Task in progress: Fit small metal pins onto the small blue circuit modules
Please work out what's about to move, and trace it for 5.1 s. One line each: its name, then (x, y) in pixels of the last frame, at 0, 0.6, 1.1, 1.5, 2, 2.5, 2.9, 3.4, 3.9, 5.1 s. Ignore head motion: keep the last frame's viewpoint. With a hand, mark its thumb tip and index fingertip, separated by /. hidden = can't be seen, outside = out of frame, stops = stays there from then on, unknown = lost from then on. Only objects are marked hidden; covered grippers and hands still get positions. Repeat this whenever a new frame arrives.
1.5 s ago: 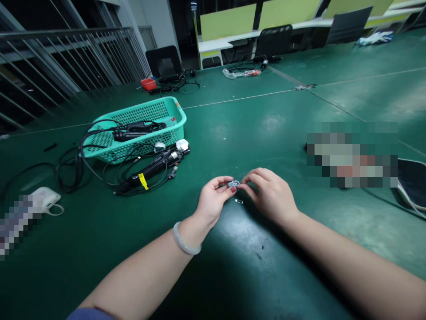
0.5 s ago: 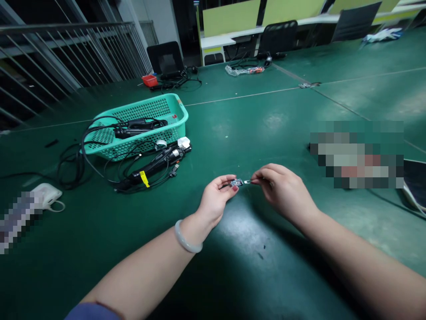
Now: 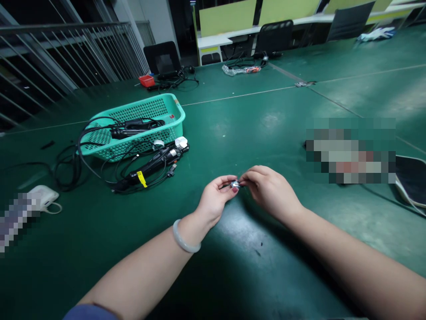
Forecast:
small blue circuit module: (234, 185) (190, 192) (165, 203) (198, 184) (224, 179) (226, 180) (233, 184) stops
left hand: (240, 189)/(235, 179) (189, 191)/(190, 185) (173, 204)/(173, 199) (203, 185)/(204, 183) (226, 177)/(225, 172) (228, 183)/(228, 173) (237, 188)/(235, 176) (239, 187)/(234, 178) (240, 187)/(235, 177) (240, 183)/(232, 177)
right hand: (245, 180)/(240, 184) (246, 180)/(242, 183) (249, 177)/(246, 181) (247, 179)/(244, 183) (246, 187)/(238, 187) (237, 195)/(233, 194) (241, 182)/(237, 181) (242, 178)/(238, 177) (241, 181)/(235, 180) (238, 177)/(233, 182)

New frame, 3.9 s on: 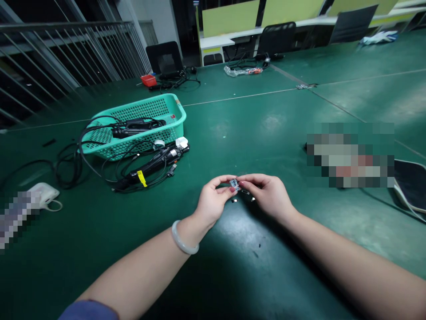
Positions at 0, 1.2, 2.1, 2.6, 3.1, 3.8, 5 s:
small blue circuit module: (234, 184) (232, 184) (224, 178) (224, 181) (232, 184) (234, 184) (228, 180)
short metal pin: (234, 200) (234, 200) (234, 200) (238, 192) (242, 184) hidden hidden
left hand: (239, 188)/(235, 179) (239, 185)/(232, 178) (226, 179)/(223, 172) (224, 181)/(224, 175) (234, 184)/(229, 180) (239, 187)/(225, 185) (232, 182)/(222, 181)
right hand: (240, 182)/(235, 181) (237, 179)/(232, 183) (234, 202)/(231, 193) (236, 192)/(235, 199) (241, 181)/(242, 187) (239, 184)/(242, 188) (234, 211)/(234, 213)

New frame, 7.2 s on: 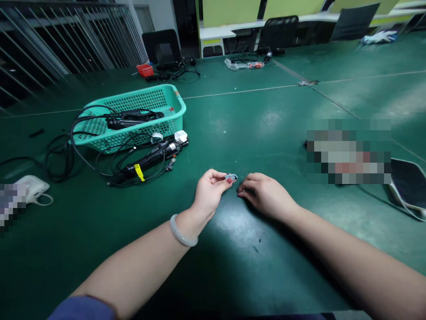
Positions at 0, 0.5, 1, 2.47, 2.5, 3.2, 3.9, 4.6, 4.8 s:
left hand: (236, 178)/(225, 178) (237, 181)/(227, 178) (237, 179)/(227, 179) (236, 177)/(230, 178) (235, 177)/(229, 177) (241, 185)/(231, 180) (242, 185)/(232, 178) (232, 176)/(225, 174) (232, 177)/(224, 176)
right hand: (240, 192)/(240, 194) (242, 187)/(240, 191) (239, 189)/(239, 193) (246, 189)/(243, 189) (245, 190)/(243, 190) (247, 178)/(246, 180) (244, 182)/(236, 177) (237, 187)/(238, 185) (238, 185)/(240, 189)

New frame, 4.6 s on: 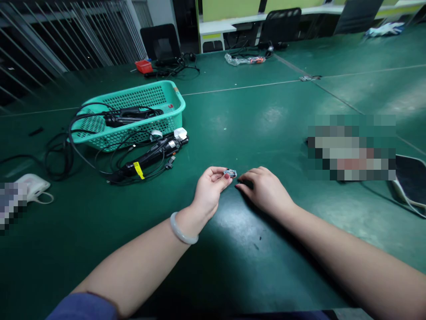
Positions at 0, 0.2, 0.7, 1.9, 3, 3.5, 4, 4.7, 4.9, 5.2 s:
right hand: (237, 184)/(239, 183) (239, 183)/(241, 186) (235, 179)/(237, 182) (243, 177)/(238, 178) (244, 175)/(242, 177) (240, 185)/(238, 183) (248, 173)/(249, 177) (240, 175)/(239, 178) stops

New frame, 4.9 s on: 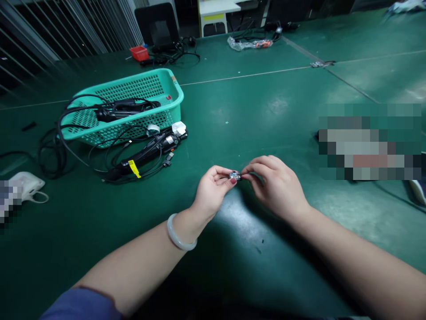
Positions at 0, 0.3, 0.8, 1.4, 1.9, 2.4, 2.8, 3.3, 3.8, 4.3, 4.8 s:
small blue circuit module: (234, 176) (234, 176) (232, 173) (165, 196) (169, 199) (235, 170) (225, 170) (228, 174) (236, 177) stops
short metal pin: hidden hidden hidden hidden hidden hidden (242, 185) (242, 185) (244, 179) (242, 177) hidden
left hand: (240, 180)/(230, 174) (241, 180)/(231, 175) (235, 175)/(228, 172) (165, 193)/(165, 190) (176, 198)/(175, 195) (237, 171)/(239, 167) (223, 165)/(226, 162) (231, 174)/(230, 167) (241, 182)/(240, 168) stops
right hand: (244, 173)/(242, 176) (242, 174)/(241, 177) (248, 171)/(244, 174) (252, 170)/(250, 174) (253, 170)/(249, 173) (249, 176)/(242, 175) (247, 181)/(240, 178) (248, 180)/(242, 181) (245, 175)/(243, 176) (242, 176)/(242, 177) (241, 176)/(239, 176)

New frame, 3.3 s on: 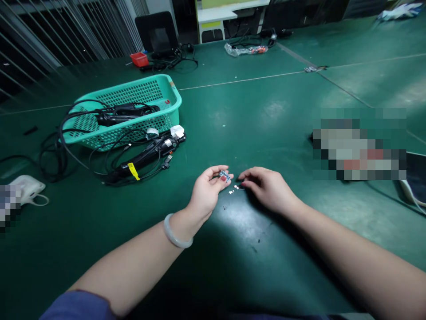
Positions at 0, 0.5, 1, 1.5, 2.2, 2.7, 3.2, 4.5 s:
small blue circuit module: (225, 176) (233, 178) (234, 179) (234, 178) (232, 180) (218, 169) (227, 172) (226, 173)
short metal pin: (238, 187) (240, 180) (239, 178) hidden hidden hidden hidden hidden
left hand: (228, 176)/(227, 169) (237, 184)/(236, 170) (239, 187)/(238, 169) (238, 186)/(238, 170) (240, 186)/(237, 173) (217, 170)/(216, 164) (230, 174)/(223, 169) (231, 175)/(221, 173)
right hand: (244, 181)/(239, 182) (240, 176)/(239, 177) (238, 177)/(238, 178) (237, 177)/(235, 178) (238, 178)/(232, 180) (223, 212)/(222, 203) (241, 180)/(241, 181) (238, 185)/(236, 183)

